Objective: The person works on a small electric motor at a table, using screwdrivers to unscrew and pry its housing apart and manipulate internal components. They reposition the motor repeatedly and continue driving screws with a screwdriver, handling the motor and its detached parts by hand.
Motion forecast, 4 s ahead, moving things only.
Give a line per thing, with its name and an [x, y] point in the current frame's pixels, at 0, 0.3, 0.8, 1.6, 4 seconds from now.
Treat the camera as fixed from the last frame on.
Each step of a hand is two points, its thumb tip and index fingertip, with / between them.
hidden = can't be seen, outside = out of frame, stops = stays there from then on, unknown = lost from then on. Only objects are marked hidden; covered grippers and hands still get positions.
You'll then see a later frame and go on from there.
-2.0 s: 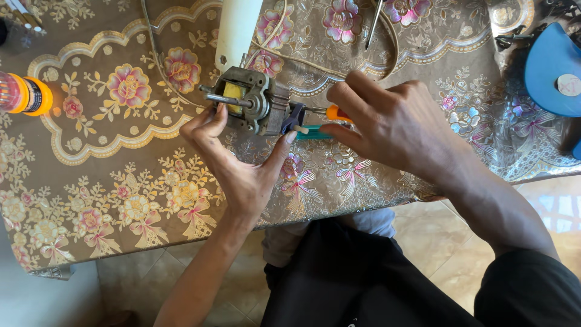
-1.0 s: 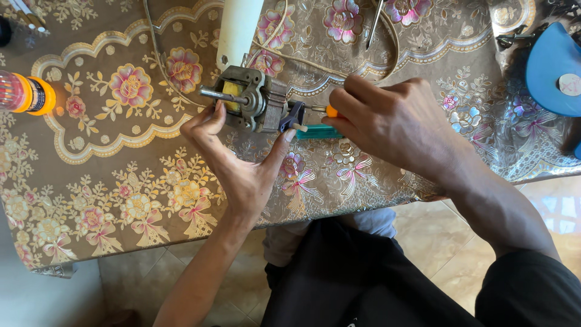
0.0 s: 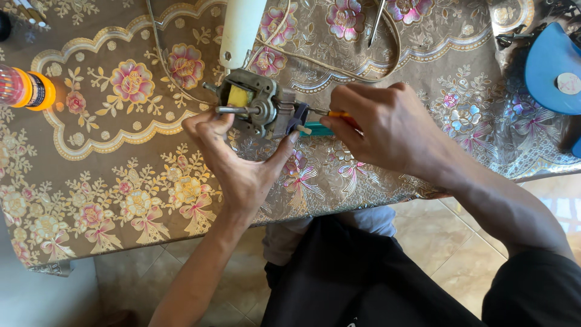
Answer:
metal fan motor on white stand: [259, 104] [264, 99] [264, 87] [226, 87] [217, 83]
orange and red screwdriver: [343, 115] [353, 109] [352, 82] [369, 96] [490, 87]
left hand: [291, 134]/[228, 115] [294, 129]/[236, 113] [294, 116]/[231, 99] [259, 115]/[202, 102] [250, 117]/[192, 100]
right hand: [327, 120]/[349, 116] [328, 107]/[337, 105] [351, 86]/[352, 80] [380, 112]/[384, 76] [440, 284]/[459, 273]

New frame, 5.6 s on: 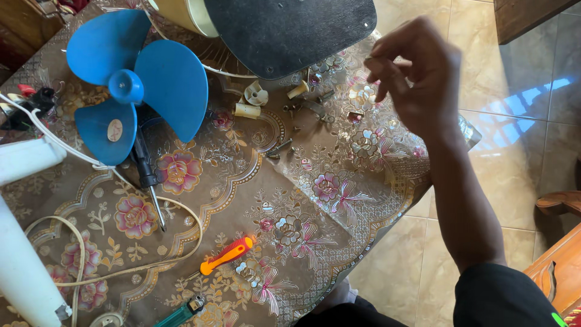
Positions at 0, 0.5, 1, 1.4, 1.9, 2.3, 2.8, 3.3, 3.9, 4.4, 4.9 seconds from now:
metal fan motor on white stand: hidden hidden hidden outside [109, 295] [107, 282] [106, 284] [109, 282] stops
orange and red screwdriver: [225, 256] [225, 256] [225, 256] [225, 256] [225, 256] [225, 256] [225, 256] [225, 256] [225, 256] [157, 262] [136, 287]
small metal screw: [368, 62] [355, 88] [344, 93] [349, 82] [251, 189] [136, 316] [137, 307] [127, 317] hidden hidden hidden
right hand: [368, 62]/[378, 56] [356, 93]/[374, 63] [348, 91]/[353, 85] [357, 79]/[360, 78] unknown

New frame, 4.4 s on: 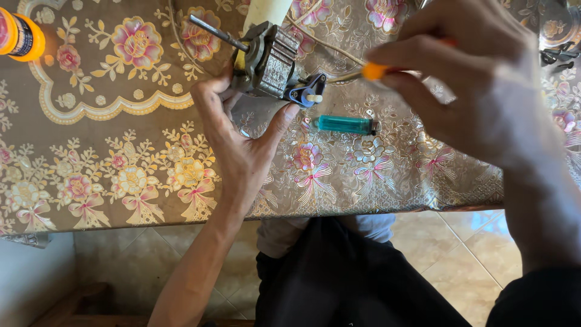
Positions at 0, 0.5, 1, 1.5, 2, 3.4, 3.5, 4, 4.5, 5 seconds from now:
orange and red screwdriver: [381, 69] [365, 72] [362, 73] [348, 94] [339, 90] [324, 96] [324, 95] [333, 95] [333, 100] [329, 95]
right hand: [390, 81]/[391, 65] [351, 83]/[343, 74] [349, 85]/[336, 75] [341, 87]/[318, 73] [355, 90]/[332, 83] [322, 117]/[365, 94] [318, 122]/[371, 92] [322, 125]/[381, 97] [318, 131]/[378, 97] [321, 121]/[385, 92]

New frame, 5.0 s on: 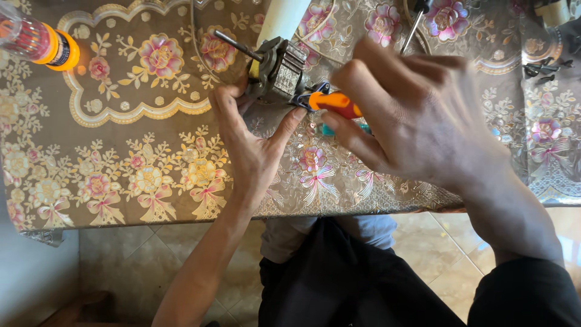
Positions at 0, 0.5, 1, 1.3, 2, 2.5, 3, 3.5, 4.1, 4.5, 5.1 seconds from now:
orange and red screwdriver: [333, 104] [392, 90] [361, 78] [361, 78] [361, 78] [361, 78] [361, 78] [361, 78] [361, 78] [361, 78] [382, 137]
right hand: [325, 128]/[384, 104] [396, 62]/[405, 62] [307, 122]/[316, 99] [305, 114]/[313, 99] [326, 101]/[317, 94] [327, 98]/[314, 88] [378, 53]/[367, 3] [413, 31]/[352, 1] [414, 25]/[347, 5] [357, 70]/[343, 63] [371, 139]/[375, 120]

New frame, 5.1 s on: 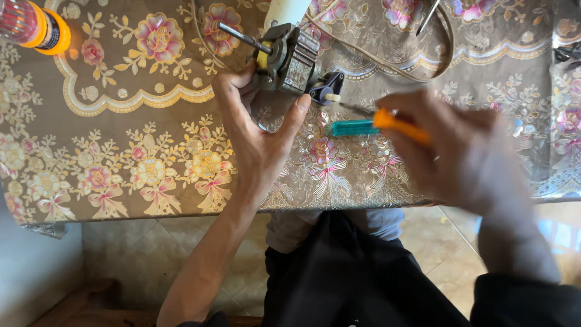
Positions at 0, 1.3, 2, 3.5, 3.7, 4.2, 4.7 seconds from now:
metal fan motor on white stand: [291, 60] [295, 50] [297, 49] [295, 49] [295, 49] [296, 49] [299, 52]
orange and red screwdriver: [399, 127] [380, 93] [364, 91] [364, 91] [362, 88] [383, 100] [410, 88]
left hand: [307, 99]/[255, 80] [310, 89]/[258, 70] [312, 89]/[259, 71] [310, 90]/[256, 70] [310, 89]/[257, 70] [311, 90]/[258, 71] [311, 93]/[262, 63]
right hand: [383, 128]/[388, 108] [359, 87]/[367, 79] [350, 83]/[363, 64] [343, 96]/[351, 42] [367, 72]/[367, 35] [379, 85]/[360, 47] [397, 89]/[392, 69]

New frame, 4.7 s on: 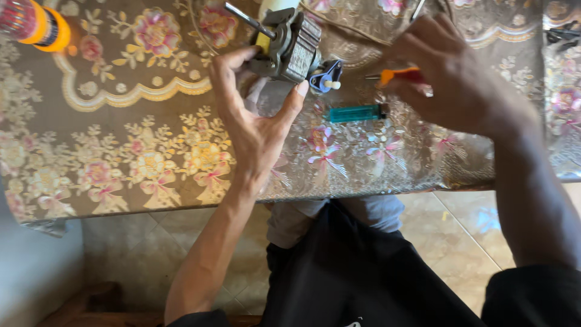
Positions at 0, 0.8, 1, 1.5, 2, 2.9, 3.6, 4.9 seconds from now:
metal fan motor on white stand: [292, 46] [340, 72] [349, 61] [335, 47] [286, 43] [272, 50] [272, 63] hidden
left hand: [305, 87]/[256, 58] [308, 76]/[331, 81] [313, 74]/[332, 71] [324, 73]/[295, 3] [294, 69]/[246, 14] [301, 81]/[243, 37] [284, 96]/[241, 47] unknown
right hand: [389, 81]/[384, 61] [365, 97]/[365, 26] [348, 110]/[367, 11] [354, 71]/[347, 1] unknown

